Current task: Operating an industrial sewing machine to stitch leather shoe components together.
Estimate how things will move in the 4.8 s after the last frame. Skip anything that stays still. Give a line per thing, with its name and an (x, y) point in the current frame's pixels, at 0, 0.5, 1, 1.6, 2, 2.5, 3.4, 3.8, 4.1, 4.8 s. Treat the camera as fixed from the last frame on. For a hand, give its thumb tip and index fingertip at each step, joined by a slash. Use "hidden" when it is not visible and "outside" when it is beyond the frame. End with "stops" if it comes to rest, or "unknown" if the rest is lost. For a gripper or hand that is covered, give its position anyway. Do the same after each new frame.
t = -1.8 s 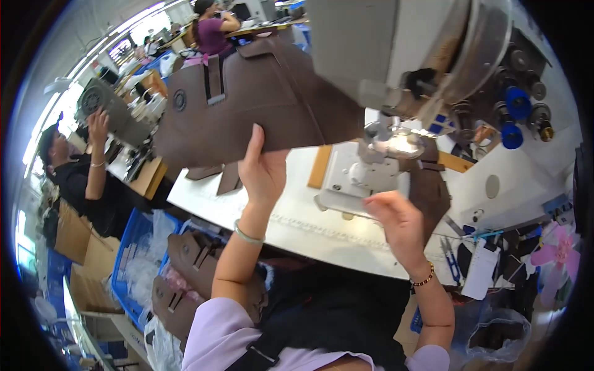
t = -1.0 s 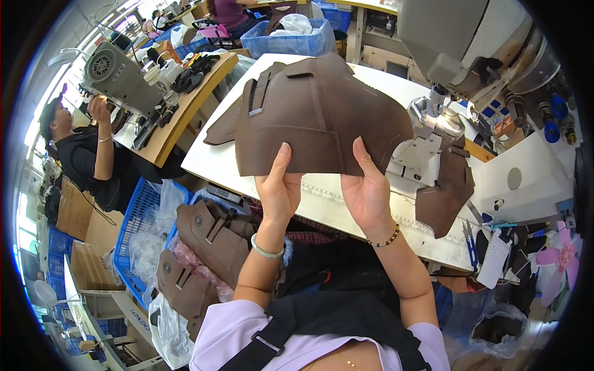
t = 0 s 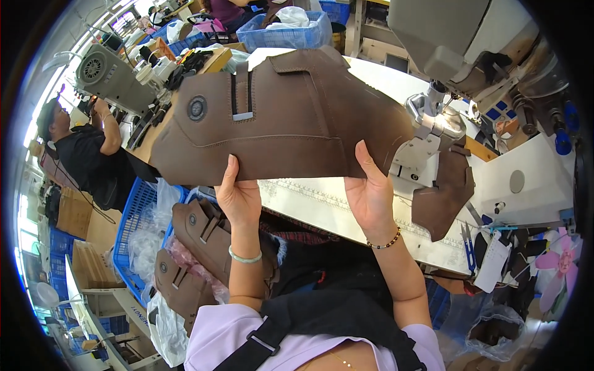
stitched brown leather shoe upper: (283, 119) (285, 117) (255, 129) (279, 123) (185, 205) (219, 251) (209, 250) stops
left hand: (227, 162)/(222, 143) (226, 159)/(220, 139) (236, 164)/(228, 147) (248, 173)/(256, 147) (159, 200)/(163, 182) (190, 240)/(177, 242) (177, 281)/(158, 288) (148, 246)/(139, 242) (273, 198)/(274, 184) (285, 118)/(289, 115)
right hand: (363, 145)/(364, 124) (363, 142)/(363, 120) (372, 142)/(360, 128) (372, 143)/(359, 133) (351, 190)/(329, 176) (318, 226)/(307, 224) (324, 222)/(315, 217) (329, 219)/(320, 212) (340, 222)/(330, 217) (468, 158)/(477, 147)

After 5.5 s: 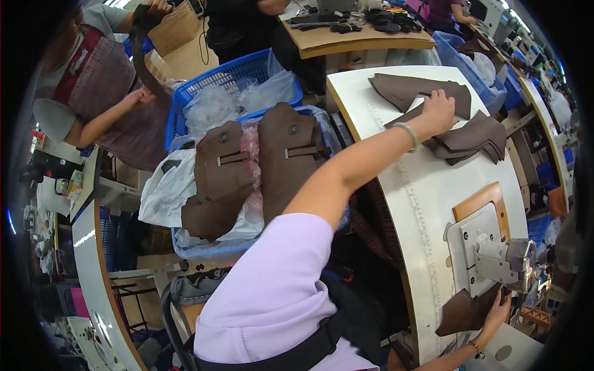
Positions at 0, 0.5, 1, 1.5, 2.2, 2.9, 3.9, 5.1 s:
stack of brown leather uppers: (219, 181) (225, 175) (225, 178) (244, 128) (463, 342) (496, 328) (520, 336) (520, 336)
brown leather upper with round badge: hidden hidden hidden hidden hidden (492, 312) (480, 318) (478, 302)
long brown leather strip: (473, 134) (473, 134) (473, 134) (473, 134) (473, 134) (473, 134) (480, 136) (458, 195)
left hand: (451, 122)/(442, 102) (226, 153)/(204, 156) (220, 156)/(197, 160) (220, 115)/(209, 76) (488, 350)/(499, 315) (452, 326)/(488, 305) (476, 150)/(476, 131) (488, 190)/(494, 175)
right hand: (500, 292)/(507, 291) (482, 306)/(491, 299) (460, 298)/(468, 287) (400, 294)/(423, 273) outside/(468, 352) (480, 324)/(486, 336) (524, 295)/(533, 295) (505, 300)/(504, 298)

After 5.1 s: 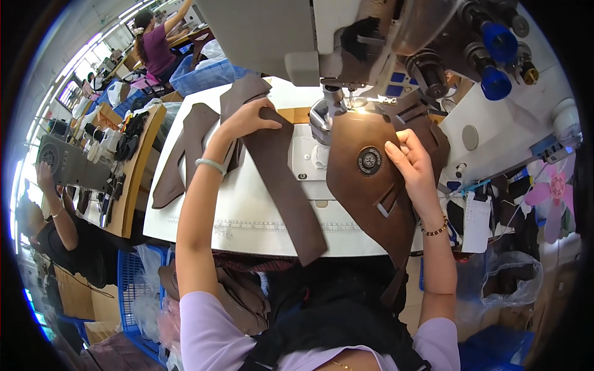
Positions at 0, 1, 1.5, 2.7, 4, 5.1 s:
brown leather upper with round badge: (373, 185) (383, 179) (383, 176) (388, 179) (386, 174) (387, 181)
long brown leather strip: (274, 162) (330, 189) (318, 179) (335, 183) (346, 196) (344, 204)
left hand: (279, 126)/(272, 111) (310, 134)/(321, 116) (310, 147)/(294, 139) (327, 122)/(321, 113) (312, 183)/(341, 145) (318, 186)/(345, 142)
right hand: (388, 145)/(386, 145) (376, 140)/(391, 145) (377, 138)/(385, 138) (380, 144)/(380, 131) (384, 140)/(381, 124) (386, 135)/(385, 127)

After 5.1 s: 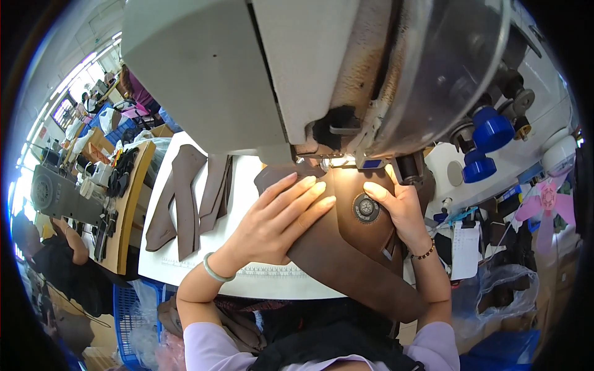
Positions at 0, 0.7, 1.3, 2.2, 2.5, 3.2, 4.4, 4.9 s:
brown leather upper with round badge: (371, 227) (372, 223) (370, 220) (369, 225) (371, 224) (368, 223) (375, 220) (376, 214)
long brown leather strip: (329, 255) (336, 259) (335, 259) (332, 256) (334, 257) (338, 259) (339, 263) (345, 257)
left hand: (305, 238)/(328, 196) (303, 240)/(320, 196) (297, 229)/(319, 188) (300, 233)/(314, 214) (316, 232)/(323, 219) (316, 233)/(323, 220) (318, 235)/(326, 225) (320, 231)/(327, 221)
right hand: (370, 183)/(369, 173) (368, 183)/(363, 174) (367, 180)/(362, 173) (366, 214)/(347, 184) (369, 216)/(346, 185) (368, 215)/(347, 187) (380, 191)/(384, 194) (378, 183)/(382, 187)

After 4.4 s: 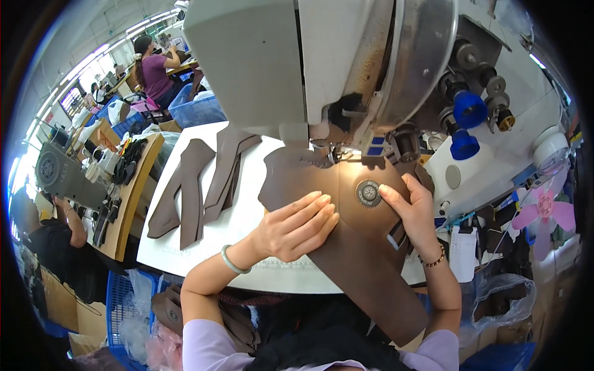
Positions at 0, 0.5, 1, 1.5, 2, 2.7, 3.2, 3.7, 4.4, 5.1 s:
brown leather upper with round badge: (376, 215) (377, 210) (376, 204) (375, 197) (376, 192) (379, 189) (381, 193) (380, 194) (375, 208) (361, 217)
long brown leather strip: (342, 252) (347, 246) (348, 238) (351, 232) (356, 223) (356, 223) (364, 225) (359, 226) (340, 228) (306, 225)
left hand: (323, 225)/(331, 215) (325, 221)/(333, 211) (328, 207)/(333, 201) (324, 203)/(331, 189) (322, 199)/(337, 178) (320, 204)/(341, 187) (319, 217)/(339, 192) (319, 212)/(338, 182) (324, 206)/(331, 184) (319, 197)/(321, 178)
right hand: (382, 188)/(386, 191) (381, 181)/(384, 185) (381, 176)/(384, 173) (382, 163)/(381, 160) (387, 168)/(391, 151) (376, 162)/(379, 149) (378, 171)/(385, 148) (381, 167)/(395, 135) (376, 173)/(387, 146) (385, 212)/(371, 193)

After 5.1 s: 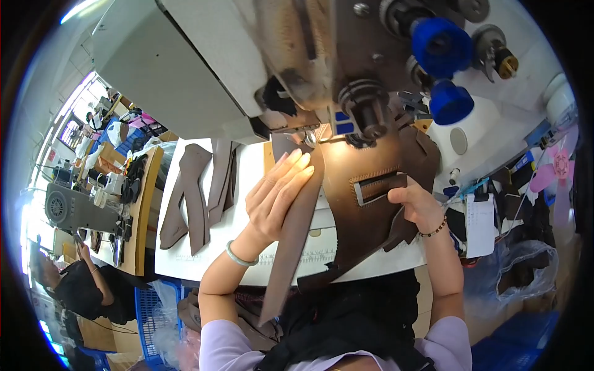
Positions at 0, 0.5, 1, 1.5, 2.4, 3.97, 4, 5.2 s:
brown leather upper with round badge: (362, 199) (368, 199) (367, 197) (371, 197) (368, 202) (378, 205) (377, 204) (369, 194)
long brown leather strip: (297, 218) (317, 223) (318, 222) (320, 226) (317, 222) (312, 221) (312, 221) (306, 215)
left hand: (308, 186)/(306, 166) (313, 212)/(330, 191) (320, 199)/(328, 193) (322, 200)/(329, 194) (314, 202)/(324, 186) (318, 194)/(324, 185) (316, 194)/(323, 184) (312, 205)/(320, 186)
right hand: (386, 192)/(371, 172) (382, 209)/(364, 182) (382, 211)/(366, 177) (392, 218)/(379, 191) (376, 254)/(354, 233) (364, 260)/(355, 231) (363, 261)/(353, 233) (362, 251)/(346, 220)

